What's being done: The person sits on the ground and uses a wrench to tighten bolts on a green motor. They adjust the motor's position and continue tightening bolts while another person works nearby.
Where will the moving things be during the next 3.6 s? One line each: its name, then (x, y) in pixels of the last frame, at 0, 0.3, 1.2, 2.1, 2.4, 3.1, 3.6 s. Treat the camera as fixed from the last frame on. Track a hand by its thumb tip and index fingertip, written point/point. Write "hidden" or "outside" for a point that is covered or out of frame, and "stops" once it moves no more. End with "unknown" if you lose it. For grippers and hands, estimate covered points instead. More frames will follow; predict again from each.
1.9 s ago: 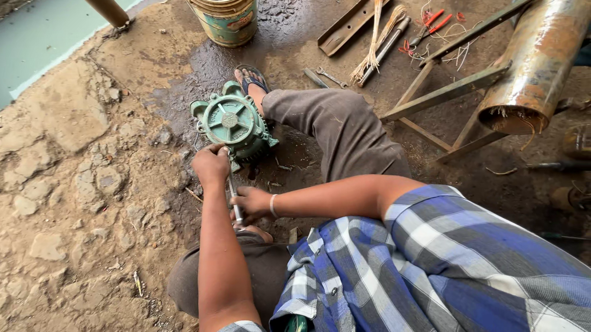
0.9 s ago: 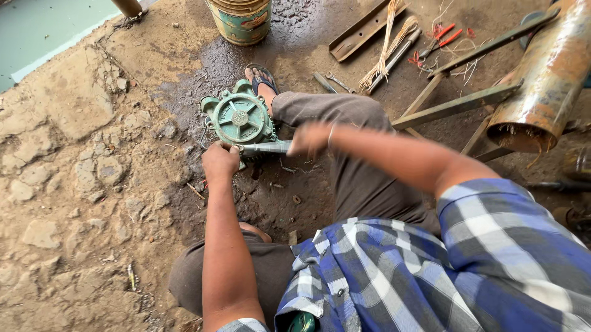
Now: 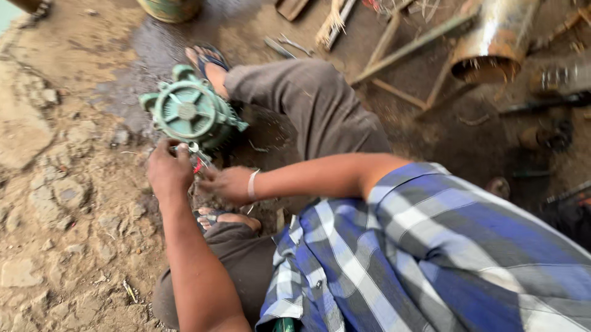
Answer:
silver wrench: (202, 160) (221, 137) (212, 104) (227, 144) (227, 143) (227, 150) (230, 146)
left hand: (183, 145)/(175, 144) (192, 149)/(184, 149) (202, 143)/(183, 142) (192, 148)/(186, 163) (192, 149)/(183, 156) (192, 146)/(179, 151) (196, 142)/(186, 156)
right hand: (225, 196)/(199, 183) (245, 131)/(239, 123) (233, 102)/(237, 106) (243, 141)/(258, 155) (244, 142)/(260, 157) (242, 146)/(259, 159) (246, 144)/(263, 156)

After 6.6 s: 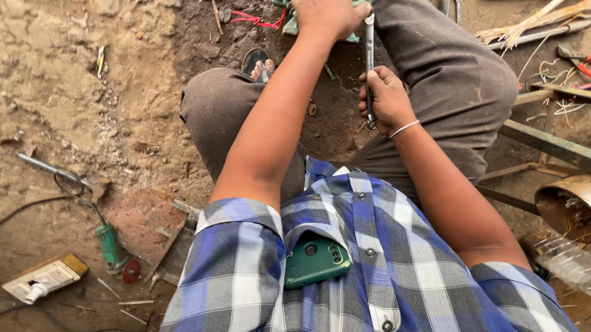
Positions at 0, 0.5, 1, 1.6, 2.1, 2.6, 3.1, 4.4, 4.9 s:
silver wrench: (370, 66) (400, 74) (416, 67) (406, 68) (397, 69) (392, 65) (392, 63) (362, 90) (362, 90)
right hand: (370, 72)/(364, 80) (377, 76)/(372, 85) (371, 79)/(365, 87) (365, 74)/(362, 85) (364, 72)/(358, 85) (374, 66)/(366, 80) (371, 62)/(364, 80) (275, 148)/(270, 135) (321, 125)/(317, 122)

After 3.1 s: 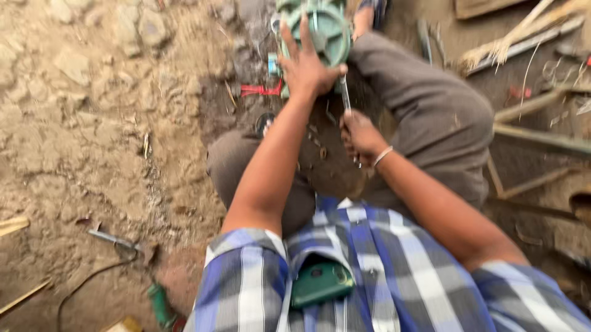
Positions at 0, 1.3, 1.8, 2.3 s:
silver wrench: (348, 113) (312, 148) stops
left hand: (343, 63)/(298, 4) (328, 67)/(269, 10) (326, 60)/(268, 5) (327, 54)/(267, 6)
right hand: (345, 105)/(343, 120) (273, 195)/(267, 184) (312, 167)/(309, 164) (321, 170)/(321, 168)

